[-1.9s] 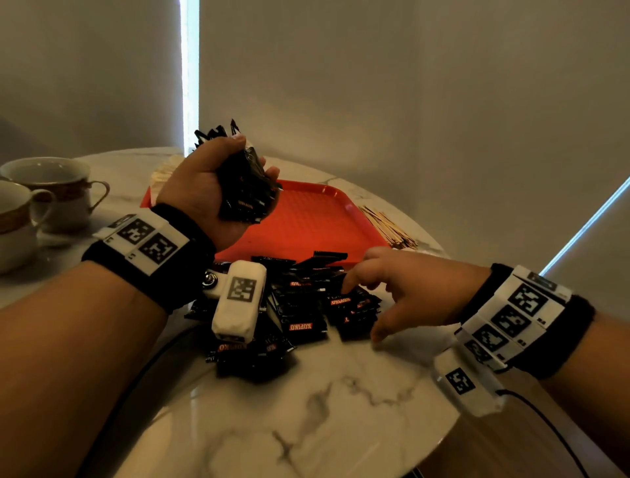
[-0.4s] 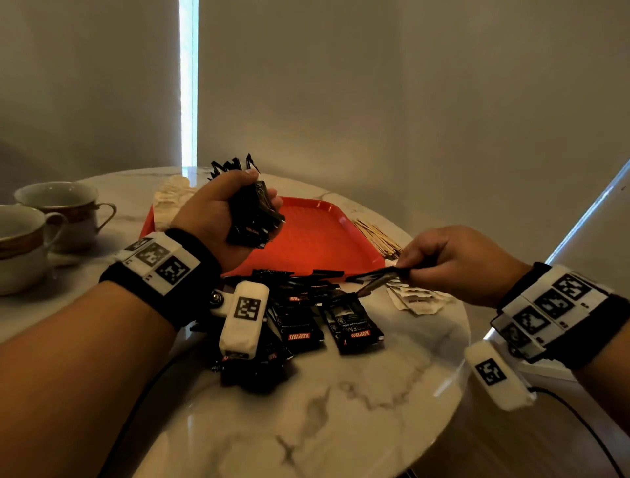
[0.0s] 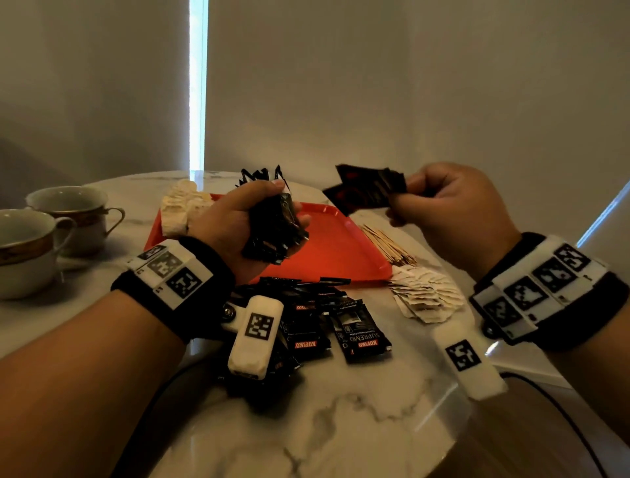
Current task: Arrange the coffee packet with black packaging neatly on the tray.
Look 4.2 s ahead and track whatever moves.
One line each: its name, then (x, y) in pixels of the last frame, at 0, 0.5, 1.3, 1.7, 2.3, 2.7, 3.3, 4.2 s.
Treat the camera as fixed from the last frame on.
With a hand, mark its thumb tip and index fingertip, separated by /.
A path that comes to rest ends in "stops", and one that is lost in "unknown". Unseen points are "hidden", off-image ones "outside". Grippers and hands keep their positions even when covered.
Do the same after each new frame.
stack of black coffee packets: (271, 221) (275, 218) (298, 233) (257, 205) (231, 195) (203, 183) (223, 165) (214, 190)
left hand: (283, 185)/(291, 196) (296, 187)/(314, 195) (311, 198)/(336, 206) (268, 173)/(281, 178) (237, 158)/(257, 167) (212, 141)/(226, 157) (229, 131)/(243, 140) (217, 156)/(240, 170)
right hand: (393, 200)/(397, 202) (291, 253)/(305, 227) (288, 269)/(291, 170) (328, 228)/(334, 243) (305, 273)/(302, 299) (326, 269)/(313, 265) (313, 269)/(309, 286) (225, 207)/(227, 169)

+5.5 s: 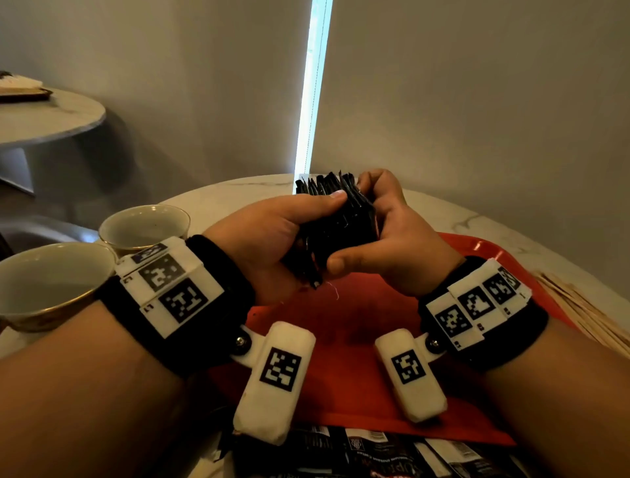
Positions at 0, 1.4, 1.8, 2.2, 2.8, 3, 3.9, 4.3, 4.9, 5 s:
stack of black coffee packets: (333, 225) (324, 222) (299, 212) (276, 186) (269, 181) (271, 183) (300, 210) (302, 215) (299, 214) (295, 211)
black coffee packet: hidden hidden (322, 197) (353, 189) (333, 245) (325, 243) (329, 251) stops
black coffee packet: hidden hidden hidden hidden hidden hidden (320, 196) (327, 201) (372, 163) (375, 179)
left hand: (345, 198)/(373, 210) (334, 170)/(368, 198) (307, 173)/(331, 180) (280, 151)/(301, 161) (264, 144)/(288, 154) (266, 148)/(291, 159) (302, 183)/(331, 185) (311, 184)/(334, 190) (306, 179)/(319, 187) (300, 175)/(314, 182)
right hand: (332, 262)/(354, 198) (317, 273)/(343, 193) (335, 221)/(308, 178) (357, 200)/(348, 198) (352, 247)/(351, 239) (347, 242)/(343, 241) (353, 210)/(344, 157) (346, 208)/(335, 178) (375, 188)/(371, 181) (377, 199)/(378, 191)

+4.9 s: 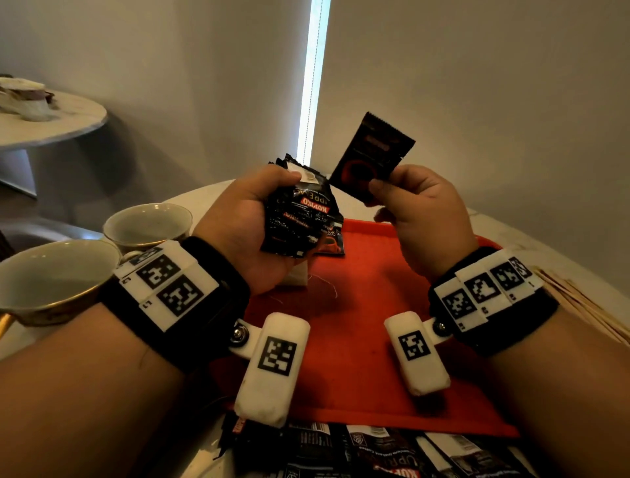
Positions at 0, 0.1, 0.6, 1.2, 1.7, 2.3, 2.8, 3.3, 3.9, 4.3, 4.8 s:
stack of black coffee packets: (299, 210) (296, 206) (293, 200) (295, 203) (292, 202) (300, 208) (305, 213) (305, 218) (287, 201) (284, 196) (284, 195)
black coffee packet: (371, 159) (374, 175) (366, 234) (361, 240) (360, 241) (360, 248) stops
black coffee packet: (313, 192) (309, 186) (305, 183) (308, 186) (304, 188) (313, 193) (321, 191) (327, 198) (364, 170) (336, 231) (326, 243)
left hand: (306, 175)/(319, 183) (301, 171)/(314, 178) (292, 166)/(311, 175) (295, 169)/(312, 177) (292, 167)/(310, 176) (302, 181)/(319, 184) (311, 178)/(330, 186) (312, 177)/(331, 188) (293, 160)/(315, 178) (286, 152)/(309, 168) (284, 152)/(314, 171)
right hand: (374, 184)/(370, 178) (376, 195)/(377, 187) (384, 247)/(385, 236) (380, 250)/(378, 246) (377, 239)/(377, 242) (374, 212)/(368, 198) (348, 201)/(333, 167) (348, 196)/(341, 178) (368, 194)/(370, 191) (363, 243)/(359, 228) (351, 252)/(345, 237)

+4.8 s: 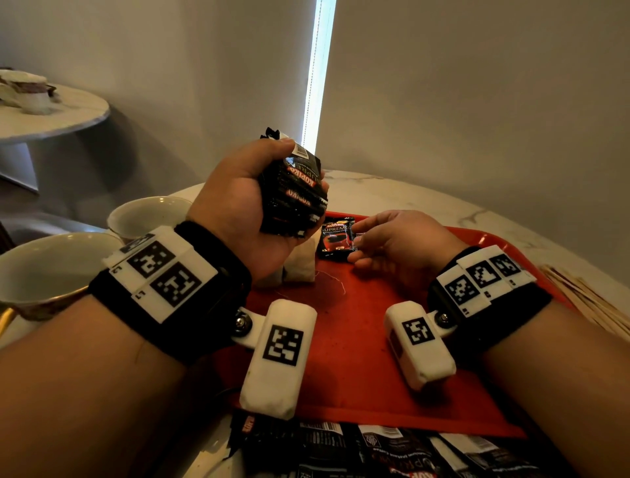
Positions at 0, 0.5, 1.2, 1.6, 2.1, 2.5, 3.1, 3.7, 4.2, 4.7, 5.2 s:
stack of black coffee packets: (292, 187) (291, 187) (291, 187) (295, 191) (310, 204) (306, 208) (296, 196) (295, 197) (295, 196) (303, 203) (326, 208)
black coffee packet: (304, 168) (302, 168) (303, 167) (307, 170) (332, 179) (338, 185) (380, 217) (370, 242) (369, 243) (371, 248) (371, 248)
left hand: (294, 142)/(323, 163) (294, 143)/(324, 164) (293, 143)/(323, 164) (296, 152)/(326, 165) (317, 161)/(344, 175) (315, 155)/(340, 178) (301, 146)/(324, 170) (303, 148)/(322, 168) (303, 145)/(322, 170) (311, 164)/(335, 176) (324, 157)/(363, 193)
right hand: (359, 248)/(352, 233) (362, 241)/(353, 231) (362, 227)/(359, 233) (371, 204)/(360, 201) (345, 198)/(337, 151) (351, 198)/(344, 170) (390, 222)/(399, 198) (383, 247)/(376, 223) (382, 248)/(376, 227) (376, 188)/(378, 172) (328, 260)/(351, 193)

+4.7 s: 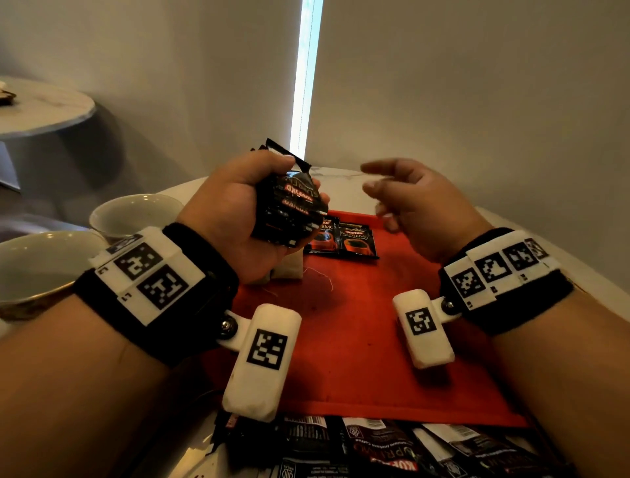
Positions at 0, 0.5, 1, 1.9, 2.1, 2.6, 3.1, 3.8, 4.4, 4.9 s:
stack of black coffee packets: (288, 199) (309, 203) (322, 192) (295, 183) (296, 192) (277, 187) (259, 171) stops
black coffee packet: (357, 241) (357, 241) (357, 241) (357, 241) (357, 241) (357, 241) (357, 241) (357, 241) (358, 259) (352, 255)
black coffee packet: hidden hidden hidden (311, 168) (319, 172) (354, 145) (337, 219) (327, 232) (323, 237) (323, 242)
black coffee packet: hidden hidden hidden hidden hidden (284, 175) (263, 157) stops
left hand: (295, 160)/(320, 172) (307, 153)/(346, 188) (315, 158)/(362, 182) (292, 166)/(320, 166) (300, 173)/(323, 179) (283, 145)/(314, 169) (259, 130)/(294, 150) (258, 127)/(294, 148) stops
right hand: (362, 185)/(364, 168) (311, 256)/(335, 189) (318, 239)/(342, 170) (356, 195)/(326, 148) (346, 177)/(335, 146) (360, 165)/(361, 168) (355, 226)/(355, 216) (340, 234)/(344, 225) (336, 237)/(336, 226) (329, 260)/(333, 223)

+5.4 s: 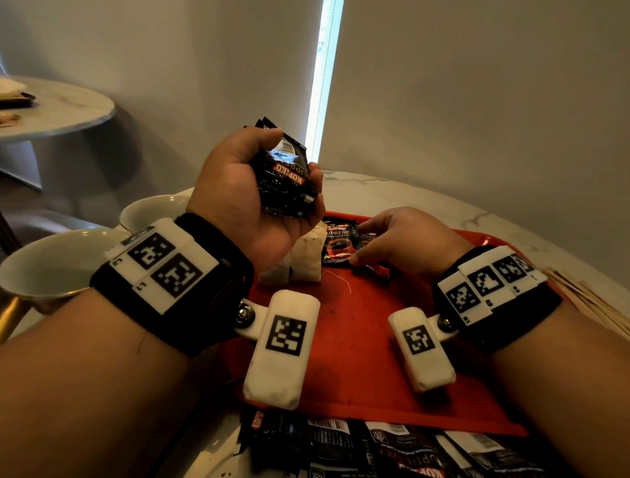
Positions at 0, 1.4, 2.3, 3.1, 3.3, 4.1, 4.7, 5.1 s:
stack of black coffee packets: (283, 173) (283, 175) (303, 191) (302, 192) (304, 191) (319, 202) (293, 190) (306, 191)
black coffee packet: (374, 256) (377, 246) (380, 254) (376, 249) (375, 247) (386, 246) stops
black coffee packet: (287, 161) (289, 162) (311, 179) (310, 179) (312, 179) (332, 188) (386, 183) (351, 226)
left hand: (283, 133)/(315, 152) (285, 137)/(316, 154) (310, 166)/(326, 169) (308, 165)/(325, 170) (309, 165)/(326, 170) (329, 173)/(343, 180) (318, 180)/(321, 181) (348, 192)/(357, 194)
right hand: (348, 258)/(354, 229) (378, 264)/(377, 229) (382, 259)/(379, 238) (381, 261)/(373, 232) (379, 260)/(373, 229) (363, 213)/(350, 168) (391, 163)/(393, 165) (360, 197)/(367, 195)

